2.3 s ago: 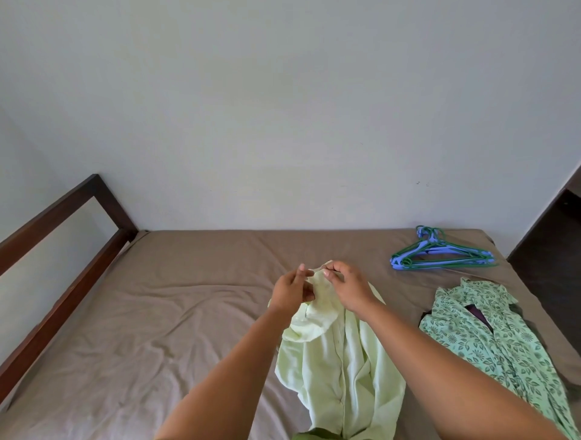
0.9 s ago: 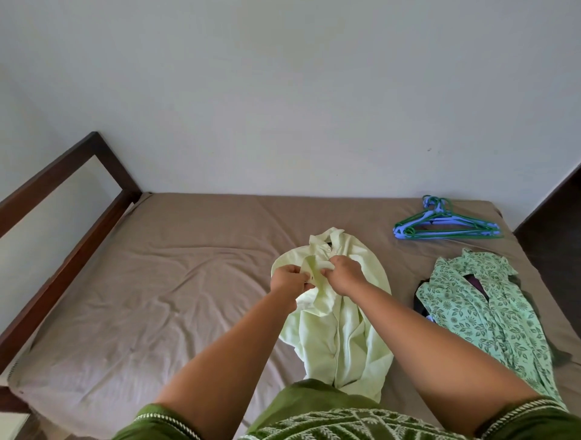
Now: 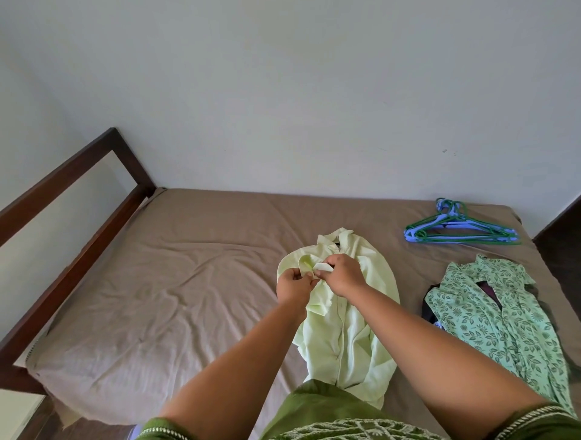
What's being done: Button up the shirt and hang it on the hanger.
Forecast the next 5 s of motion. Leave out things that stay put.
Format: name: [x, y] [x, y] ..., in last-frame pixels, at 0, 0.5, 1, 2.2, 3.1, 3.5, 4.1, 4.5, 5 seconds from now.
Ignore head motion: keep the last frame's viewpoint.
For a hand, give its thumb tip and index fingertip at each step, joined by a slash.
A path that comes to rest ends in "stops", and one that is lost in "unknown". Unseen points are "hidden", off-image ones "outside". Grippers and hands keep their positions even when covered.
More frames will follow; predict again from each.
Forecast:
pale green button-up shirt: [340, 322] [341, 324] [343, 326] [331, 315] [323, 313] [330, 316] [335, 323] stops
left hand: [307, 276]/[310, 274] [316, 275]/[317, 279] [319, 281]/[309, 277] [286, 236]/[284, 230] [281, 230]/[276, 233] [280, 240]/[281, 246] [320, 280]/[308, 266] [382, 266]/[371, 251] [385, 251]/[382, 238]
right hand: [313, 270]/[319, 271] [327, 272]/[326, 270] [327, 280]/[335, 283] [287, 234]/[289, 237] [279, 227]/[278, 232] [287, 242]/[287, 246] [359, 284]/[358, 265] [407, 276]/[404, 271] [425, 240]/[427, 229]

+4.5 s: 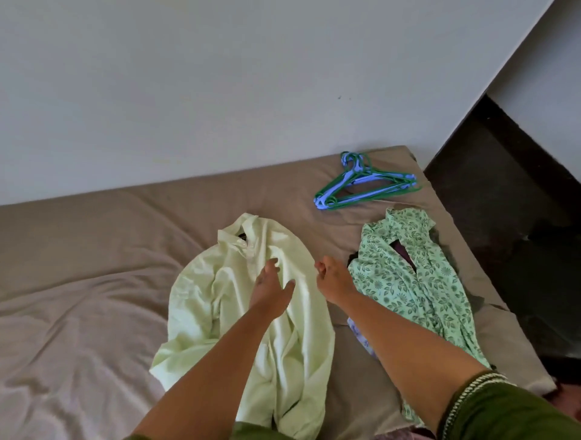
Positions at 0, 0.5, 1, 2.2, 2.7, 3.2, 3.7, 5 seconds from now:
pale green button-up shirt: [263, 331] [263, 331] [263, 331] [263, 331] [265, 297] [257, 315] [218, 414] outside
green plastic hanger: [368, 185] [368, 185] [369, 186] [233, 230] [264, 211] [238, 186] [221, 224] [275, 415]
left hand: [293, 281]/[277, 260] [297, 236]/[291, 221] [310, 222]/[302, 211] [190, 242]/[174, 236] [227, 238]/[216, 242] [206, 238]/[203, 251] [160, 250]/[178, 261] unknown
right hand: [325, 277]/[320, 270] [336, 207]/[337, 193] [346, 204]/[345, 196] [233, 222]/[239, 221] [273, 206]/[272, 213] [267, 192]/[262, 192] [282, 215]/[277, 234] [362, 304]/[430, 264]

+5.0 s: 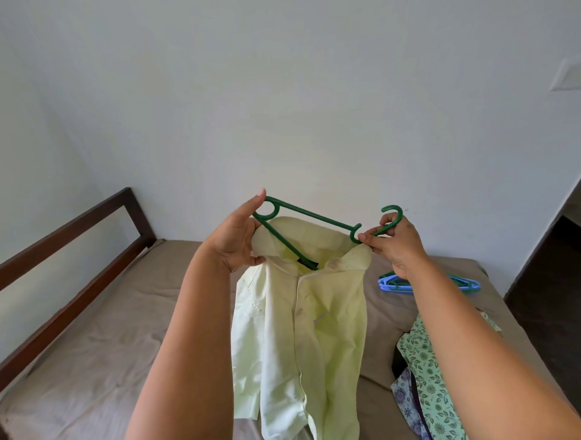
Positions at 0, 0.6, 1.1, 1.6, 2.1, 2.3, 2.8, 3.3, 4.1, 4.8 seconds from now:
pale green button-up shirt: [304, 331] [291, 335] [306, 325] [328, 314] [330, 253] [321, 244] [320, 258] [238, 223] [222, 239] [231, 236]
green plastic hanger: [327, 231] [310, 238] [309, 239] [334, 221] [302, 130] [294, 124] [267, 178] [260, 144] [245, 180] [240, 163]
left hand: [264, 191]/[285, 225] [262, 221]/[271, 216] [249, 220]/[251, 195] [285, 234]/[268, 205] [240, 154]/[238, 163] [238, 156]/[241, 149] [256, 136]/[270, 144] [256, 112]/[260, 133] [242, 158]/[252, 161] [230, 144]/[239, 153]
right hand: [360, 239]/[382, 226] [347, 232]/[363, 238] [334, 212]/[337, 215] [318, 191]/[327, 181] [378, 156]/[389, 142] [398, 149]/[397, 150] [378, 134]/[374, 140] [323, 115]/[328, 152] [279, 185]/[293, 194] [327, 170]/[316, 167]

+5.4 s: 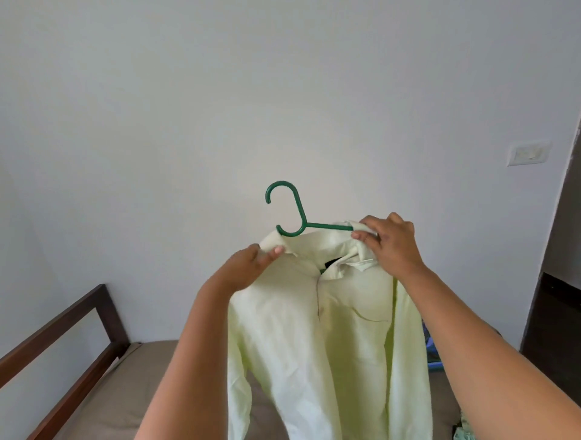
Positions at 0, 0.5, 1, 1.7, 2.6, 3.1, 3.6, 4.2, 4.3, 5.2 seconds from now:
pale green button-up shirt: [327, 340] [338, 347] [332, 353] [332, 347] [327, 349] [315, 359] [328, 359] [309, 354] [304, 351] [332, 358]
green plastic hanger: [304, 229] [312, 240] [303, 246] [298, 250] [339, 235] [302, 258] [299, 262] [285, 260] [280, 259] [258, 258]
left hand: [284, 246]/[267, 257] [314, 257]/[297, 234] [307, 224]/[304, 218] [293, 219]/[292, 230] [276, 250]/[267, 272] [309, 222]/[314, 239] [296, 227]/[303, 247] [292, 219]/[297, 242] [287, 217]/[293, 239] [258, 216]/[268, 240]
right hand: [350, 231]/[358, 231] [356, 242]/[369, 245] [335, 253]/[338, 246] [353, 237]/[362, 244] [386, 221]/[392, 253] [338, 241]/[349, 255] [335, 242]/[334, 257] [365, 261]/[353, 256] [398, 261]/[393, 242] [405, 275]/[423, 266]

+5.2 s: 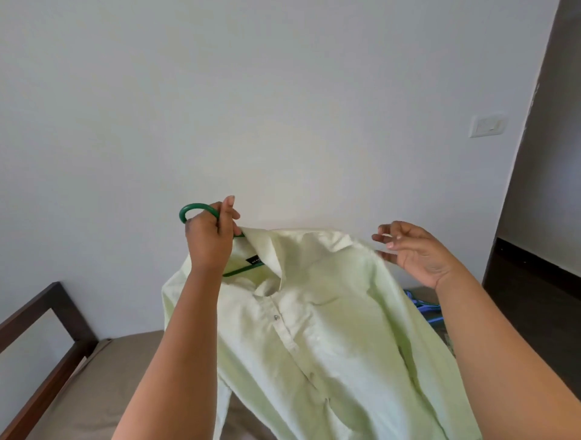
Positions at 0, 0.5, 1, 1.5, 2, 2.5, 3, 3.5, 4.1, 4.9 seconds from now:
pale green button-up shirt: [313, 340] [268, 340] [273, 346] [287, 343] [276, 349] [322, 366] outside hidden hidden hidden
green plastic hanger: [229, 243] [249, 250] [232, 255] [258, 244] [268, 258] [339, 278] outside hidden hidden hidden
left hand: [225, 196]/[238, 223] [260, 204]/[257, 229] [244, 206]/[233, 233] [274, 193]/[263, 220] [289, 211]/[281, 234] [366, 226]/[348, 246] outside unknown
right hand: [382, 250]/[400, 240] [334, 259]/[332, 272] [345, 254]/[339, 250] [319, 259]/[316, 247] [361, 229]/[358, 236] [394, 297]/[393, 300] outside unknown

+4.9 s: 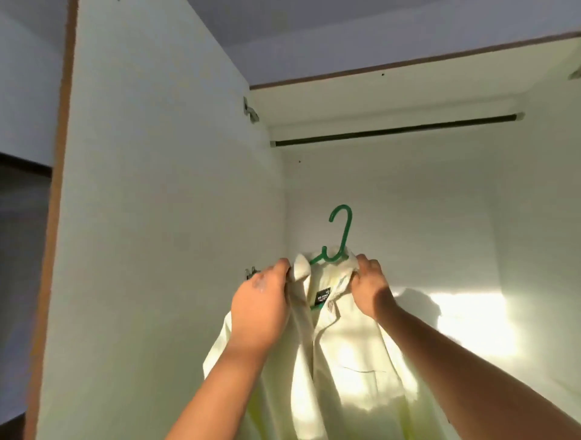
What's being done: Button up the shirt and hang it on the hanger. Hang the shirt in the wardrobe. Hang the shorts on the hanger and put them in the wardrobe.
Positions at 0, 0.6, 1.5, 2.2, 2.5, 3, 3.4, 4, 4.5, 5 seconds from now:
pale green button-up shirt: [322, 363] [303, 246] [278, 219] [273, 232] [300, 252] hidden hidden hidden hidden hidden
green plastic hanger: [334, 258] [313, 180] [301, 172] [291, 171] [291, 171] hidden hidden hidden hidden hidden
left hand: [278, 281]/[285, 272] [279, 186]/[276, 195] [285, 164]/[281, 163] [272, 186]/[266, 175] [268, 233]/[266, 227] [137, 412]/[118, 379] unknown
right hand: [357, 274]/[352, 267] [329, 186]/[334, 187] [298, 180]/[302, 172] [283, 193]/[284, 188] [273, 223]/[277, 214] [153, 367]/[151, 336] unknown

